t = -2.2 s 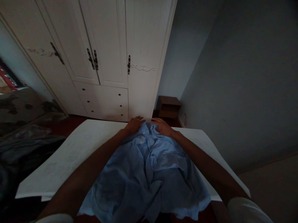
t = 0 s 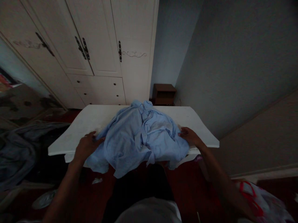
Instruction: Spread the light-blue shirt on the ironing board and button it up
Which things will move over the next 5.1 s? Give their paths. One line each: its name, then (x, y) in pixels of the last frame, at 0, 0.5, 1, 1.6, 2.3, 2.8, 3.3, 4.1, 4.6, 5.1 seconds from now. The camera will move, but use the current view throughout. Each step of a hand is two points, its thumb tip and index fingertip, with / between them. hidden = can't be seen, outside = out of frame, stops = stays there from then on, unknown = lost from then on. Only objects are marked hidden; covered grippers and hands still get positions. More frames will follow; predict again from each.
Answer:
left hand: (104, 138)/(95, 133) (85, 107)/(83, 112) (95, 109)/(90, 106) (126, 124)/(125, 118) (131, 108)/(128, 104) (131, 102)/(128, 103) (137, 103)/(133, 103) (136, 101)/(134, 102) unknown
right hand: (180, 134)/(181, 130) (190, 110)/(190, 111) (179, 110)/(179, 105) (175, 132)/(175, 127) (194, 115)/(194, 116) (207, 122)/(200, 119) (176, 104)/(175, 102) (146, 107)/(143, 107) (139, 103)/(139, 102) (133, 102)/(136, 103)

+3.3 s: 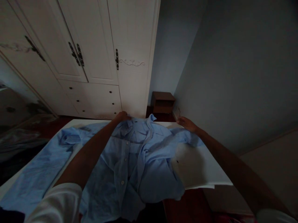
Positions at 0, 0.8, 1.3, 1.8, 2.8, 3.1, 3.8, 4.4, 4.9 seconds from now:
light-blue shirt: (134, 157) (135, 157) (134, 156) (134, 157) (131, 161) (131, 161) (129, 169) (129, 161) (130, 166)
right hand: (177, 121)/(175, 119) (142, 125)/(139, 124) (134, 118)/(134, 117) (128, 116)/(130, 117) (163, 178)/(162, 177) (174, 191)/(179, 176) (179, 209)/(179, 209) (171, 196)/(177, 191) (184, 199)/(181, 191)

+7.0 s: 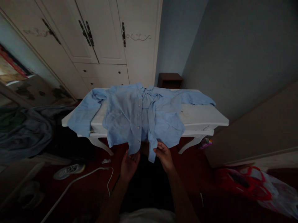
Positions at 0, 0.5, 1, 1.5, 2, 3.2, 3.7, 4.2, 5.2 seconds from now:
left hand: (129, 151)/(131, 154) (134, 150)/(137, 151) (134, 149)/(131, 148) (138, 142)/(139, 142) (136, 145)/(135, 151) (139, 138)/(133, 132) (144, 138)/(140, 127) (145, 137)/(141, 123) (129, 99)/(129, 97)
right hand: (154, 149)/(154, 144) (153, 154)/(152, 153) (154, 150)/(153, 145) (151, 137)/(151, 134) (151, 138)/(150, 138) (152, 136)/(152, 133) (147, 136)/(148, 137) (155, 128)/(157, 132) (164, 102)/(161, 98)

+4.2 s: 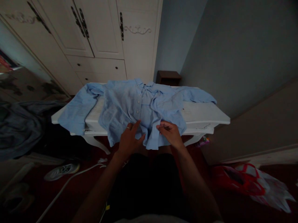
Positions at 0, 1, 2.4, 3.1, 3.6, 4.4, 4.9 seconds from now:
light-blue shirt: (144, 111) (145, 111) (145, 109) (143, 101) (142, 100) (143, 102) (142, 102)
left hand: (145, 136)/(140, 120) (127, 95)/(127, 93) (130, 77)/(128, 77) (130, 106)/(125, 98) (106, 111)/(106, 111) (106, 119)/(101, 115) (110, 124)/(102, 125)
right hand: (157, 126)/(158, 130) (165, 99)/(161, 95) (151, 82)/(152, 82) (142, 107)/(140, 107) (137, 110)/(140, 111) (136, 104)/(138, 106) unknown

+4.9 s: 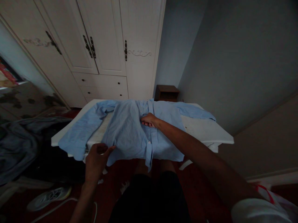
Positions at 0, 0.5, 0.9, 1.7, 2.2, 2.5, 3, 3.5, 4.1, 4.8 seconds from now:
left hand: (114, 146)/(105, 147) (102, 149)/(100, 149) (95, 150)/(95, 149) (101, 144)/(99, 141) (144, 134)/(140, 133) (142, 130)/(139, 136) (140, 132)/(140, 131) (137, 137)/(137, 129) (139, 139)/(136, 130) (140, 157)/(140, 156)

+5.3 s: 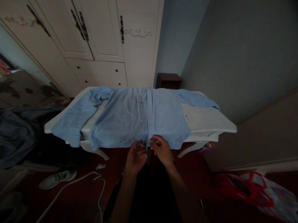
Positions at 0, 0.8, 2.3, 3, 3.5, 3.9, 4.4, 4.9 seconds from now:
left hand: (136, 142)/(141, 142) (140, 146)/(142, 148) (140, 140)/(141, 142) (141, 141)/(136, 137) (137, 142)/(137, 140) (139, 143)/(139, 142) (141, 138)/(142, 139) (141, 143)/(139, 147)
right hand: (150, 140)/(150, 138) (157, 143)/(154, 140) (146, 145)/(144, 140) (152, 140)/(153, 140) (152, 141)/(155, 134) (152, 144)/(148, 131) (157, 141)/(143, 138) (153, 139)/(147, 136)

